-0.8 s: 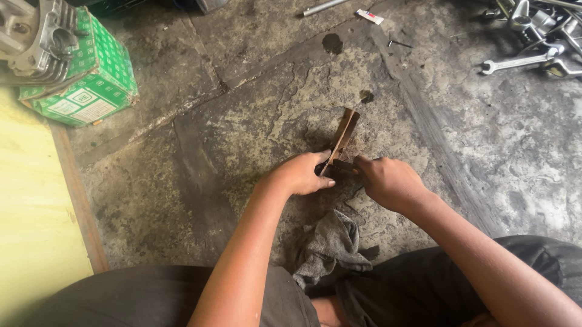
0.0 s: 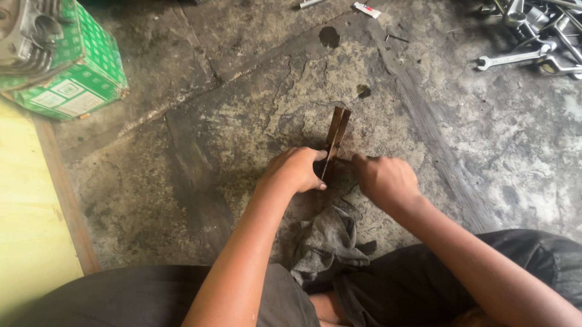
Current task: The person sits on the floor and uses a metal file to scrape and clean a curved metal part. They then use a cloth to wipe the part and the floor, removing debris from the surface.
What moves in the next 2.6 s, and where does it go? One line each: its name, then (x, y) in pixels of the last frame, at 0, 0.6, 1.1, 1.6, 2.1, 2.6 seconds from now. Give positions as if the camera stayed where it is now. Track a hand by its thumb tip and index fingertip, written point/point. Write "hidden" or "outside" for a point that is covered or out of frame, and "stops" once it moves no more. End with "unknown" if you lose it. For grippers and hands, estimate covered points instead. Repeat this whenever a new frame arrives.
flat metal file blade: (346, 163) (398, 168) (398, 168) (397, 160) (354, 156) (354, 162)
right hand: (359, 166)/(361, 167) (359, 217)/(359, 190) (360, 225)/(340, 204) (406, 164)/(406, 151) (365, 162)/(370, 161) (364, 167)/(377, 173)

